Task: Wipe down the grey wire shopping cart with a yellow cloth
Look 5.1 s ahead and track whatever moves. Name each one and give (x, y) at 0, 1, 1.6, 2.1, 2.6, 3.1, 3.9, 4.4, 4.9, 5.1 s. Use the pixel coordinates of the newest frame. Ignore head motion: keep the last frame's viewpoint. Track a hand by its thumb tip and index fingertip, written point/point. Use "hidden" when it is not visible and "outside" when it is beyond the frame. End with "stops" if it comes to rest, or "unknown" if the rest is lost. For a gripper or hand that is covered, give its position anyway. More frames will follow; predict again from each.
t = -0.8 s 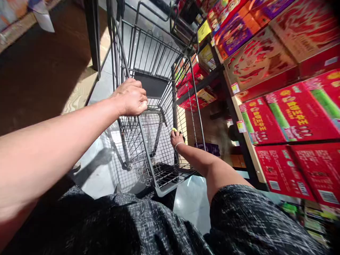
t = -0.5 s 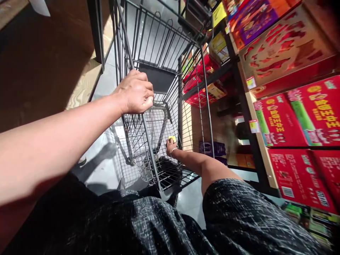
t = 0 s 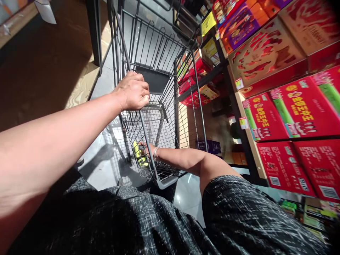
grey wire shopping cart: (157, 106) (157, 109) (158, 107) (154, 108) (157, 108) (158, 107) (161, 115) (175, 124) (201, 175) (213, 200)
yellow cloth: (140, 154) hidden hidden (153, 170) (178, 160) (166, 172) (168, 149) (205, 153) (199, 147) (110, 172)
left hand: (150, 97)/(149, 100) (149, 101)/(153, 103) (157, 114)/(155, 109) (154, 110)/(153, 112) (152, 108)/(148, 108) (151, 109)/(145, 109) (168, 122)/(155, 121) (192, 166)/(195, 148) (128, 179)/(132, 159) unknown

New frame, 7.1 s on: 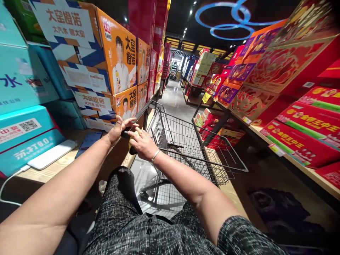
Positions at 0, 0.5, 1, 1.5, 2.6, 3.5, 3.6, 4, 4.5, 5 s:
grey wire shopping cart: (183, 145) (182, 148) (184, 147) (184, 147) (179, 147) (179, 144) (179, 143) (176, 140) stops
yellow cloth: (134, 142) (151, 152) (138, 141) (155, 150) (186, 147) (162, 163) (160, 150) (168, 161) (165, 136) (208, 149)
left hand: (118, 116)/(137, 120) (123, 121)/(138, 127) (127, 122)/(138, 130) (131, 142)/(138, 130) (144, 145)/(151, 134) (143, 141)/(144, 137) (145, 142)/(148, 136) (153, 150)/(154, 138) stops
right hand: (134, 144)/(129, 142) (148, 159)/(142, 156) (139, 147)/(132, 145) (152, 158)/(148, 154) (188, 155)/(183, 145) (160, 169)/(156, 165) (159, 158)/(154, 154) (166, 165)/(162, 162) (165, 145)/(160, 140) (211, 154)/(207, 147)

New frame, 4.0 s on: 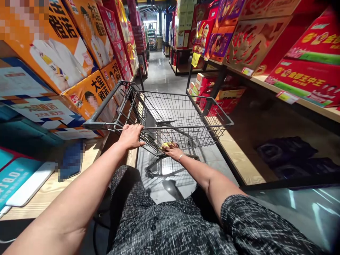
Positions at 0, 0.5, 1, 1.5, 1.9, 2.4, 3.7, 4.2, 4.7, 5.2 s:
yellow cloth: (167, 147) (153, 124) (206, 122) (164, 126) (176, 150) (177, 122) (219, 130) (205, 132) (194, 157) (207, 140)
left hand: (145, 143)/(143, 129) (145, 140)/(142, 130) (146, 140)/(142, 130) (155, 140)/(157, 127) (153, 139)/(156, 129) (155, 138)/(157, 127) (164, 140)/(164, 131) (169, 139)/(170, 125) (180, 142)/(183, 132) (180, 139)/(183, 131)
right hand: (166, 152)/(161, 149) (156, 133)/(149, 130) (211, 126)/(204, 119) (168, 130)/(163, 128) (177, 154)/(174, 154) (176, 134)/(170, 131) (222, 133)/(216, 128) (207, 138)/(202, 131) (194, 161)/(191, 161) (205, 145)/(199, 143)

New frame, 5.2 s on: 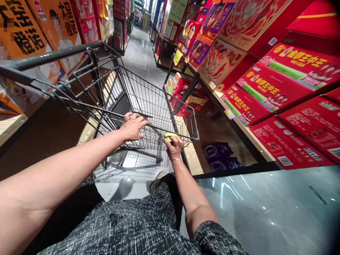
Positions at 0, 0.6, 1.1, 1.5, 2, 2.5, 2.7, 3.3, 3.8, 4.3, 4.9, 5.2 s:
grey wire shopping cart: (133, 110) (135, 106) (138, 105) (137, 103) (145, 102) (147, 102) (145, 102) (147, 103) (146, 103) (146, 103) (145, 110) (147, 113)
yellow cloth: (170, 137) (172, 134) (183, 129) (181, 131) (164, 140) (162, 130) (169, 140) (180, 143) (169, 127) (176, 142) (149, 145) (128, 151)
left hand: (144, 134)/(149, 125) (144, 128)/(149, 120) (145, 128)/(149, 120) (144, 125)/(147, 116) (152, 127)/(160, 117) (150, 126)/(159, 116) (149, 125)/(157, 116) (159, 133)/(167, 121) (158, 134)/(166, 124) (149, 130)/(159, 125) (145, 133)/(148, 136) (133, 128)/(135, 134)
right hand: (168, 142)/(163, 139) (177, 140)/(171, 136) (182, 134)/(181, 125) (180, 136)/(180, 128) (164, 146)/(160, 144) (161, 139)/(156, 134) (169, 148)/(164, 143) (178, 150)/(172, 146) (170, 135)/(168, 124) (180, 151)/(174, 139) (147, 156)/(140, 148) (129, 162)/(123, 159)

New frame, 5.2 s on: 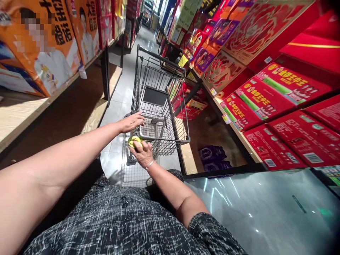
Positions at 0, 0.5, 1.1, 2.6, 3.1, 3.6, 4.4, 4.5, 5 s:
grey wire shopping cart: (157, 110) (151, 112) (149, 114) (148, 114) (149, 114) (146, 110) stops
yellow cloth: (134, 142) (128, 129) (169, 142) (135, 152) (135, 143) (119, 142) (144, 137) (139, 141) (125, 160)
left hand: (144, 121)/(143, 127) (126, 111)/(130, 108) (126, 114)/(129, 108) (124, 138)/(128, 129) (117, 135)/(125, 123) (120, 137)/(126, 127) (129, 131)/(133, 134) (128, 131)/(132, 135) (122, 127)/(121, 131)
right hand: (135, 153)/(130, 150) (129, 142)/(120, 137) (171, 149)/(164, 142) (131, 163)/(127, 161) (134, 156)/(128, 152) (120, 152)/(113, 147) (146, 147)/(139, 138) (140, 151)/(133, 145) (127, 167)/(122, 168)

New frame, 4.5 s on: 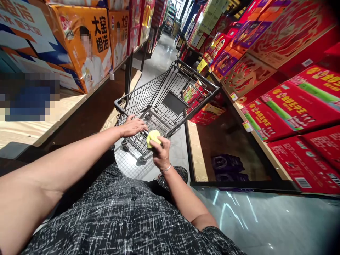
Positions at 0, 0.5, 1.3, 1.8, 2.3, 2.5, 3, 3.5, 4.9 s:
grey wire shopping cart: (161, 112) (161, 110) (161, 107) (162, 111) (171, 114) (175, 119) (178, 123) stops
yellow cloth: (154, 138) (139, 155) (179, 110) (165, 118) (141, 120) (137, 131) (137, 140) (147, 143) (144, 136)
left hand: (146, 127)/(148, 132) (140, 123)/(138, 127) (143, 129)/(135, 129) (138, 122)/(133, 128) (130, 119)/(135, 114) (128, 117)/(136, 113) (130, 116)/(138, 115) (141, 118)/(145, 116) (143, 122)/(141, 124)
right hand: (154, 147)/(148, 141) (139, 162)/(135, 161) (178, 120)/(175, 110) (168, 121)/(163, 118) (142, 131)/(136, 126) (132, 141)/(126, 139) (130, 150)/(128, 149) (142, 151)/(137, 150) (143, 145)/(138, 142)

